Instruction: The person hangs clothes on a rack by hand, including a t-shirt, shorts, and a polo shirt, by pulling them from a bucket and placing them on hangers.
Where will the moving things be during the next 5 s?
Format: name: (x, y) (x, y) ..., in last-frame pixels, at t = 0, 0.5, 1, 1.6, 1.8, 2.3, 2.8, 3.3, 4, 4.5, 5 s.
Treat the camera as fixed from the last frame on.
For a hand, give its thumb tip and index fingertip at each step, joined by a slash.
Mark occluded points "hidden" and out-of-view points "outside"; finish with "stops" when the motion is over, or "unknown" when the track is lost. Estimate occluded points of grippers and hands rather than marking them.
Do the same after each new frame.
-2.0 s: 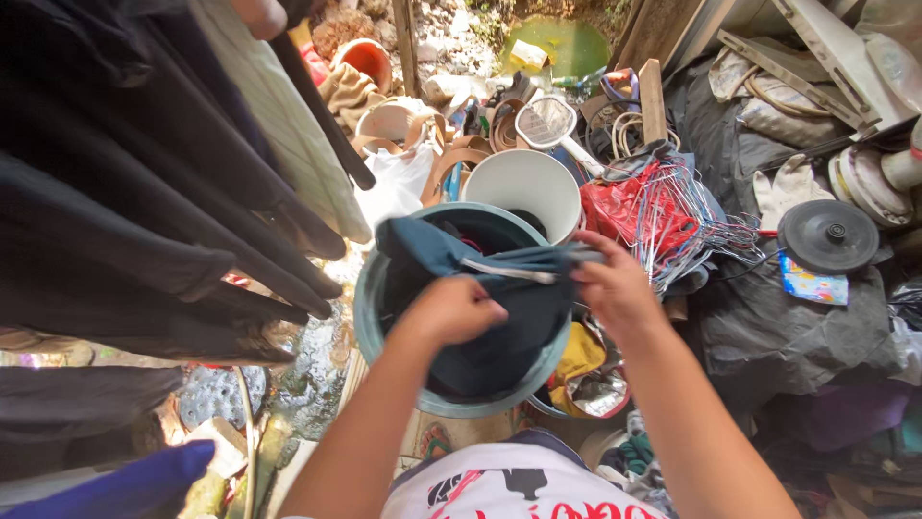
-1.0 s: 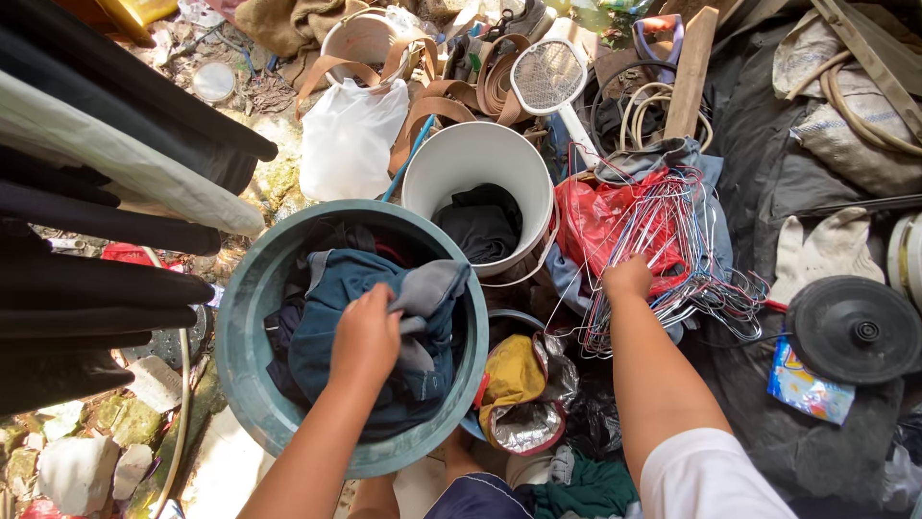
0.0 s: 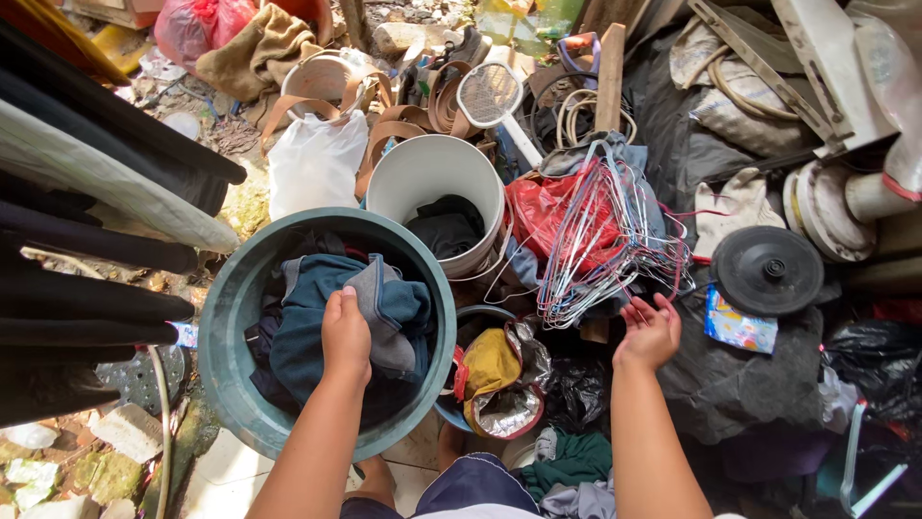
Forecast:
teal polo shirt with grey collar: (346, 320) (357, 328) (356, 326) (375, 356) (357, 381) (251, 469) (198, 490) (227, 469) (196, 453) (241, 410) (222, 382)
red wire hanger: (655, 245) (695, 221) (748, 249) (728, 184) (686, 197) (614, 211) outside outside (241, 518) (260, 470) (318, 363)
left hand: (345, 288)/(363, 300) (419, 288)/(401, 292) (418, 288)/(398, 287) (418, 277)/(405, 240) (350, 299)/(358, 256) (145, 394)/(132, 366) (118, 431)/(140, 389) (225, 393)/(218, 375) (94, 303)/(109, 265) (133, 249)/(133, 217) (295, 297)/(276, 253)
right hand: (660, 309)/(656, 297) (671, 285)/(667, 276) (713, 338)/(709, 325) (607, 271)/(637, 250) (639, 201)/(627, 199) (549, 226)/(606, 191) (325, 437)/(278, 378) (181, 387)/(146, 354) (344, 370)/(344, 354) (343, 337)/(336, 314) (330, 255)/(335, 227)

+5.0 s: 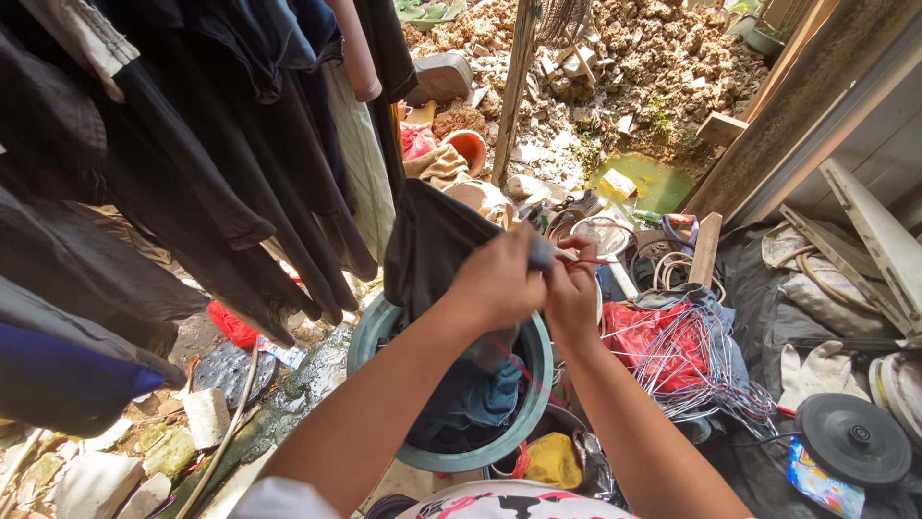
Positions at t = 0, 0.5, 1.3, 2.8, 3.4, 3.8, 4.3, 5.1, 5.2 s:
teal polo shirt with grey collar: (447, 310) (436, 321) (430, 314) outside outside outside outside stops
red wire hanger: (555, 296) (527, 301) (420, 209) hidden outside hidden hidden hidden hidden
left hand: (528, 267)/(524, 241) (468, 244)/(461, 235) (333, 237)/(333, 232) unknown
right hand: (545, 256)/(554, 242) (554, 255)/(570, 231) (535, 201)/(529, 205) unknown

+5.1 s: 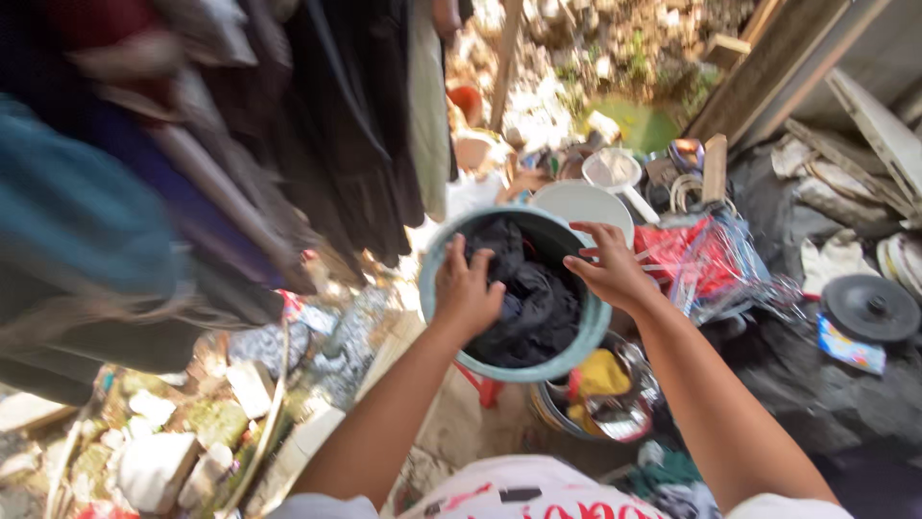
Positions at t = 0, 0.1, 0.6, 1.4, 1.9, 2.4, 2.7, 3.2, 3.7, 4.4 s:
black polo shirt with maroon collar: (536, 310) (536, 310) (545, 303) (536, 304) (550, 265) (600, 218) (584, 204) (534, 292) (561, 315) (556, 301)
left hand: (500, 285)/(488, 249) (500, 294)/(487, 263) (494, 372)/(480, 358) (520, 314)/(497, 300) (544, 288)/(514, 262) (550, 213)/(526, 203) (535, 210)/(492, 189) (448, 248)/(450, 246) (562, 272)/(569, 272) (595, 246)/(592, 251)
right hand: (568, 265)/(572, 228) (578, 274)/(581, 244) (523, 314)/(523, 297) (532, 259)/(533, 252) (559, 234)/(547, 234) (689, 150)/(683, 124) (712, 147)/(721, 119) (630, 250)/(642, 237) (621, 303)/(627, 289) (645, 272)/(648, 270)

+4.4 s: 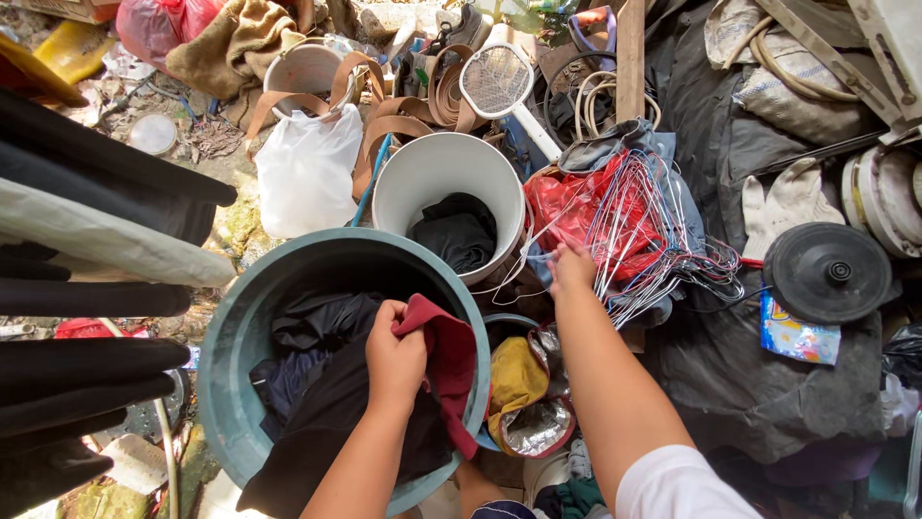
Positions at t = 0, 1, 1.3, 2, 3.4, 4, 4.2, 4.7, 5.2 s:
black polo shirt with maroon collar: (382, 404) (380, 393) (300, 415) (191, 456) outside hidden hidden hidden hidden
white wire hanger: (555, 245) (561, 480) outside outside hidden hidden hidden hidden hidden
left hand: (421, 311)/(418, 321) (274, 387)/(270, 373) (42, 450)/(70, 424) outside unknown
right hand: (558, 240)/(564, 232) (539, 448)/(540, 403) outside outside unknown

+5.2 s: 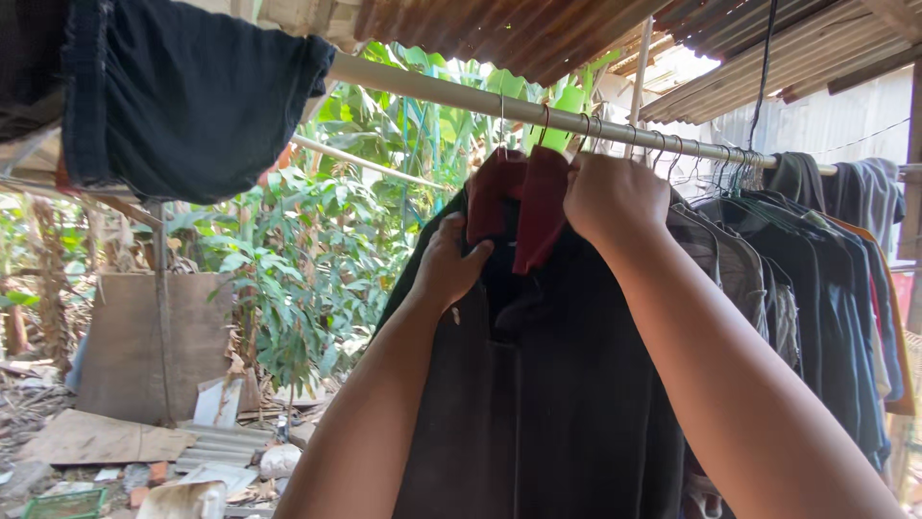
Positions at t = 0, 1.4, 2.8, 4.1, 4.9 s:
black polo shirt with maroon collar: (526, 368) outside hidden hidden hidden
left hand: (485, 238)/(455, 213) outside outside outside outside
right hand: (572, 174)/(577, 170) outside outside outside outside

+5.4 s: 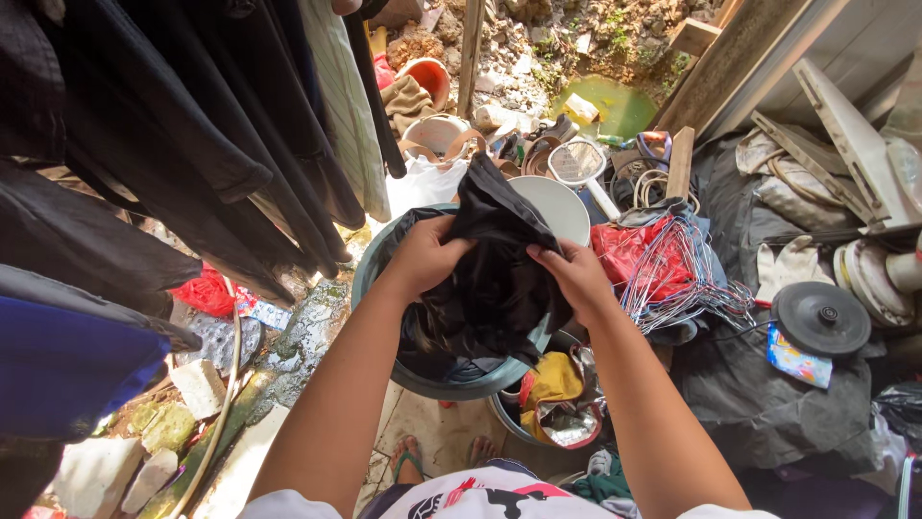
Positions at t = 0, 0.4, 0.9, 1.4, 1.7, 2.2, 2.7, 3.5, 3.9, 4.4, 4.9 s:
black shorts: (483, 274) (478, 287) (484, 278) (493, 269) (494, 226) (472, 199) (439, 241) (434, 222) (441, 229) (451, 229) (456, 249)
left hand: (474, 236)/(482, 224) (448, 284)/(471, 279) (489, 266)/(491, 243) (516, 263)/(523, 242) (503, 198)/(509, 175) (480, 190)/(489, 171) (451, 200)/(458, 184) (458, 207)/(466, 194) (460, 212)/(468, 202) (472, 204)/(480, 195) (479, 251)/(486, 248)
right hand: (532, 252)/(528, 246) (491, 313)/(485, 289) (516, 308)/(534, 239) (525, 287)/(520, 252) (504, 272)/(520, 225) (521, 225)/(515, 178) (447, 275)/(468, 228) (429, 257)/(447, 209) (437, 255)/(442, 217) (446, 248)/(451, 220) (521, 215)/(535, 209)

